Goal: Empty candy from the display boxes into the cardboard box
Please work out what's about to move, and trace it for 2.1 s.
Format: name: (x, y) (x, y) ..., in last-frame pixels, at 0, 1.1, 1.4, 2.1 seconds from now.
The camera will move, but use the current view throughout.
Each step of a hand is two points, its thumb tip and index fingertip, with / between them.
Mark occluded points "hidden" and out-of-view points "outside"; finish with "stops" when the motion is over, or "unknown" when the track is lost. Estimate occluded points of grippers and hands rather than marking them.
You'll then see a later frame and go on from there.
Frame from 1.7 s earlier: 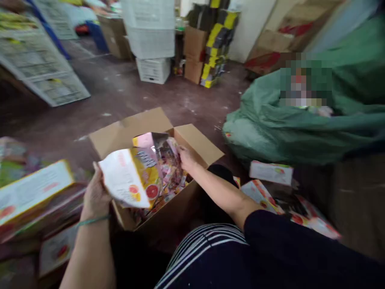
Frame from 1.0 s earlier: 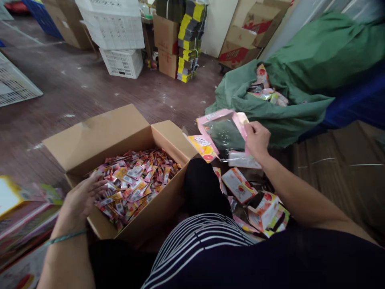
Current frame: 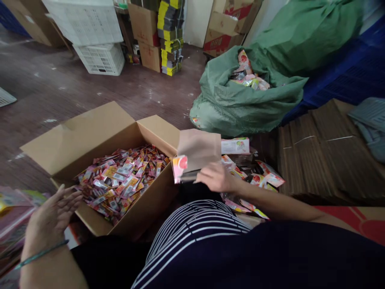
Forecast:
left hand: (71, 191)/(76, 190) (54, 193)/(58, 198) (79, 187)/(75, 192) (180, 149)/(179, 146)
right hand: (200, 176)/(201, 179) (184, 177)/(184, 169) (184, 161)/(183, 157) (194, 134)/(196, 133)

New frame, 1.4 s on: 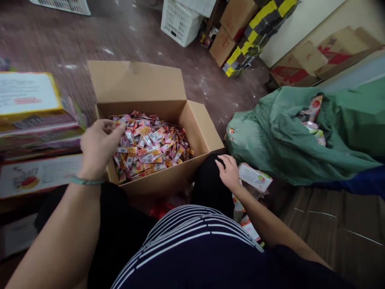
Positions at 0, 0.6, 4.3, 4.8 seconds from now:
green and pink candy display box: hidden hidden (41, 238) (41, 270)
left hand: (126, 125)/(117, 127) (212, 146)/(211, 142) (58, 212)/(56, 231) (37, 278)/(9, 285)
right hand: (218, 161)/(217, 157) (227, 140)/(227, 140) unknown

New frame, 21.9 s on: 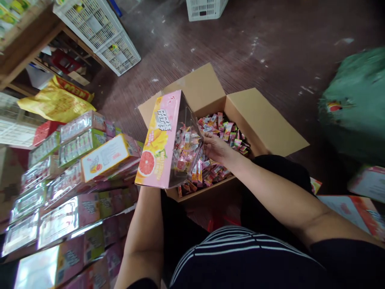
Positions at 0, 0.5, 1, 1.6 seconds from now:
pink grapefruit candy display box: (168, 140) (187, 148) (184, 150) (182, 144)
right hand: (196, 137)/(200, 139) (203, 129)/(203, 130) (194, 176)/(197, 174) (190, 174)/(198, 171)

